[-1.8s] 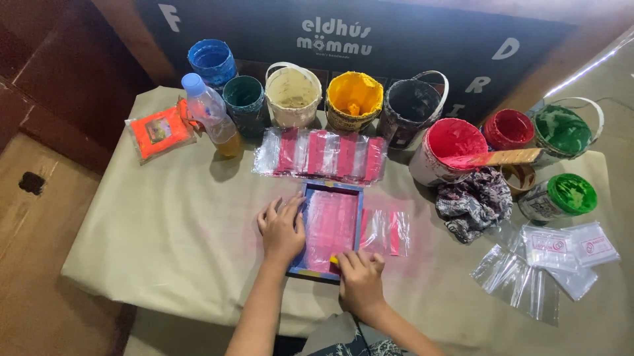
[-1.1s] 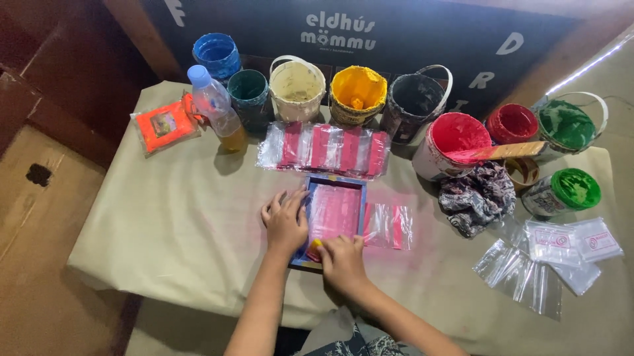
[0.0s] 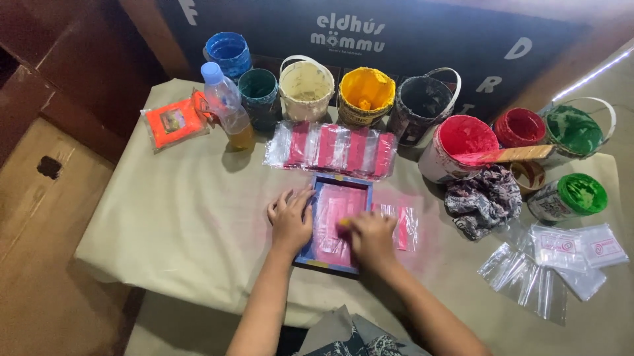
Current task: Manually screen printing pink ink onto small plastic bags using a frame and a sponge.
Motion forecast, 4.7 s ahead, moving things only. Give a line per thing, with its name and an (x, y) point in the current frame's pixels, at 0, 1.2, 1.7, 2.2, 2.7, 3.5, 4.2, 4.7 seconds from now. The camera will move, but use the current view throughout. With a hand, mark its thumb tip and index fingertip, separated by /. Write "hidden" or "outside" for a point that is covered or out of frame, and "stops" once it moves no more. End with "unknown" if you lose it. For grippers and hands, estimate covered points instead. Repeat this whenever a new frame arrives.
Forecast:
small yellow squeegee: (344, 225) (336, 198) (332, 241) (324, 229) (340, 197) (344, 201) (341, 234) (331, 244)
right hand: (347, 230)/(344, 224) (338, 205)/(336, 201) (340, 243)/(332, 239) (328, 234)/(320, 227) (348, 203)/(342, 198) (351, 205)/(346, 202) (347, 237)/(343, 239) (339, 249)/(330, 241)

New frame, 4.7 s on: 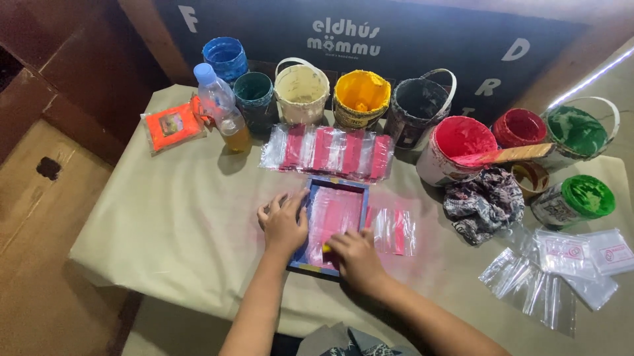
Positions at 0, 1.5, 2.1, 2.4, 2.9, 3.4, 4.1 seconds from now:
small yellow squeegee: (327, 249) (342, 242) (313, 275) (308, 266) (322, 278) (352, 292) (352, 292)
left hand: (303, 211)/(307, 192) (303, 211)/(308, 191) (302, 211)/(307, 191) (303, 210)/(307, 192) (302, 211)/(303, 194) (310, 222)/(293, 228) (306, 220)/(293, 229)
right hand: (334, 254)/(325, 246) (349, 244)/(348, 241) (324, 259)/(323, 259) (317, 249)/(319, 247) (330, 259)/(329, 252) (391, 230)/(385, 221) (413, 228)/(411, 227)

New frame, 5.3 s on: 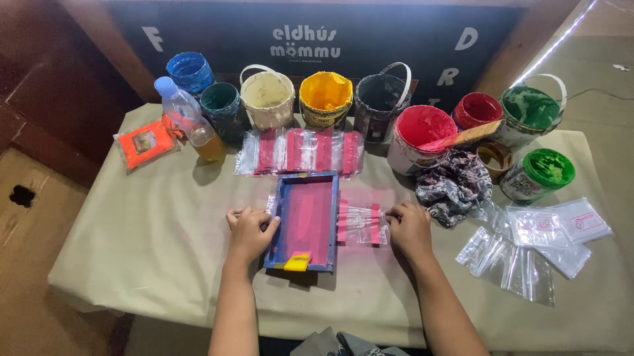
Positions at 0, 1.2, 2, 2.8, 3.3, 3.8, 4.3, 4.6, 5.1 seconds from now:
blue screen printing frame: (305, 222) (282, 211) (287, 219) stops
left hand: (279, 219)/(269, 231) (255, 213)/(248, 228) (262, 216)/(254, 230) (264, 216)/(256, 228) (262, 216)/(254, 230) (262, 216)/(256, 227) (260, 217)/(257, 227) (261, 217)/(256, 226) (261, 215)/(258, 221)
right hand: (388, 217)/(388, 217) (400, 217)/(398, 215) (391, 215)/(386, 210) (334, 257)/(322, 240) (334, 257)/(323, 239) (333, 259)/(322, 240) (326, 257)/(319, 242) (330, 257)/(320, 242) (321, 258)/(316, 242)

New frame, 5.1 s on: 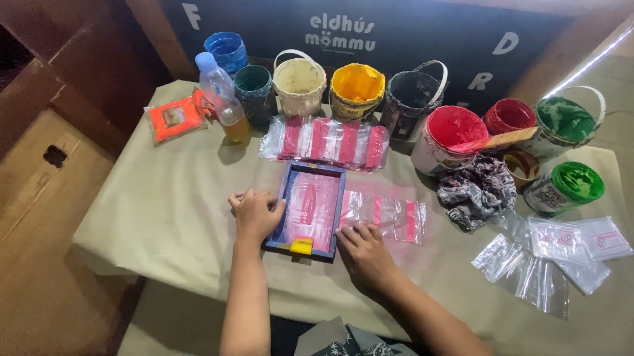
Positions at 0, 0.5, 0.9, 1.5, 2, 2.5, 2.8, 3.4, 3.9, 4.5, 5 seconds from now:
small yellow squeegee: (302, 245) (294, 246) (299, 227) (293, 238) (317, 244) (313, 220) (314, 188) (319, 194) (304, 240) (299, 227) (309, 189)
right hand: (340, 248)/(336, 232) (295, 259)/(296, 239) (312, 238)/(306, 229) (307, 236)/(296, 243) (334, 240)/(325, 250) (321, 224)/(316, 223) (324, 191)/(319, 187) (329, 207)/(322, 200) (320, 246)/(309, 241) (306, 235)/(302, 225) (318, 196)/(313, 192)

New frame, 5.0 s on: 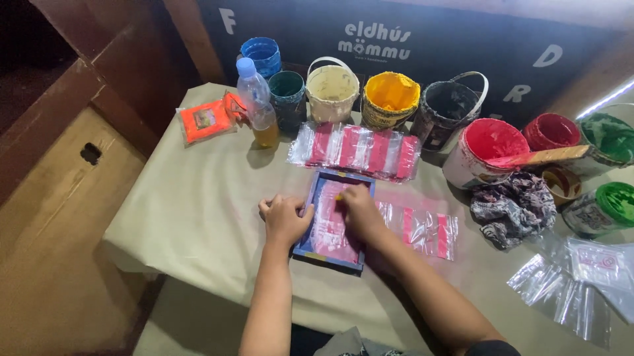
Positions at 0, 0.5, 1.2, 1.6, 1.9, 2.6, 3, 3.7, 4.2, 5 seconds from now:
small yellow squeegee: (339, 198) (344, 200) (343, 196) (333, 239) (346, 191) (354, 187) (333, 252) (325, 255) (341, 203) (325, 208)
left hand: (313, 208)/(302, 218) (312, 208)/(302, 218) (312, 208)/(301, 218) (313, 207)/(302, 218) (312, 208)/(301, 218) (312, 208)/(300, 218) (312, 206)/(302, 217) (311, 206)/(312, 187) stops
right hand: (343, 204)/(339, 201) (347, 208)/(343, 207) (349, 204)/(343, 200) (341, 246)/(332, 238) (349, 195)/(345, 191) (358, 192)/(357, 191) (346, 257)/(337, 251) (334, 258)/(324, 252) (342, 209)/(341, 201) (331, 215)/(325, 208)

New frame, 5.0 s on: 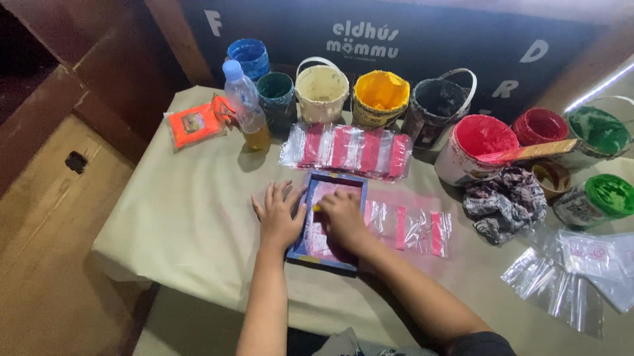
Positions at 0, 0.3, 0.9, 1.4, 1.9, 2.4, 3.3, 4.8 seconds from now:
small yellow squeegee: (318, 209) (319, 248) (325, 239) (341, 189) (337, 229) (341, 227) (327, 236) (325, 244)
right hand: (325, 216)/(317, 209) (328, 251)/(321, 246) (331, 247)/(324, 236) (349, 193)/(345, 192) (347, 232)/(342, 233) (343, 233)/(343, 228) (325, 243)/(326, 234) (337, 251)/(328, 244)

